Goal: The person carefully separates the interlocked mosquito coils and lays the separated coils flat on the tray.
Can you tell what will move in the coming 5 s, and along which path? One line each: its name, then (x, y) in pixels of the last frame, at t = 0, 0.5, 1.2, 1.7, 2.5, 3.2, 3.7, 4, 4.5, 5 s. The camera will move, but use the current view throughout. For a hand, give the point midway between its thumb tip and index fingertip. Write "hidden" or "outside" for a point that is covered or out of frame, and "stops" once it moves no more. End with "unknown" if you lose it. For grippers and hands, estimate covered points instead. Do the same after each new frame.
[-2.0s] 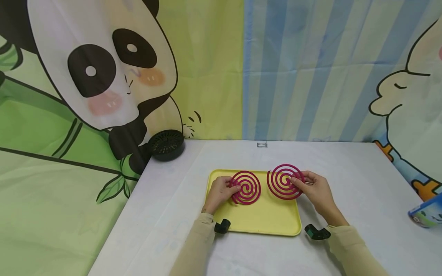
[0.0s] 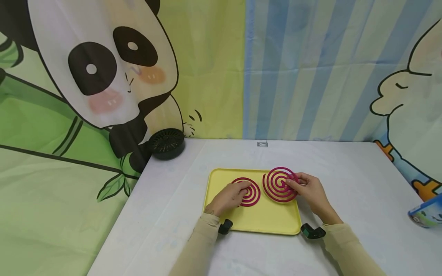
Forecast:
magenta spiral mosquito coil: (281, 185) (280, 186) (278, 189) (279, 191) (277, 193) (277, 195) (274, 196) stops
left hand: (248, 189) (243, 192) (256, 189) (263, 193) (262, 193) (262, 194) (260, 194) (260, 194) (259, 193) (264, 197)
right hand: (287, 180) (285, 181) (283, 183) (285, 182) (286, 186) (287, 187) (284, 190) (284, 191) (285, 192) (281, 197)

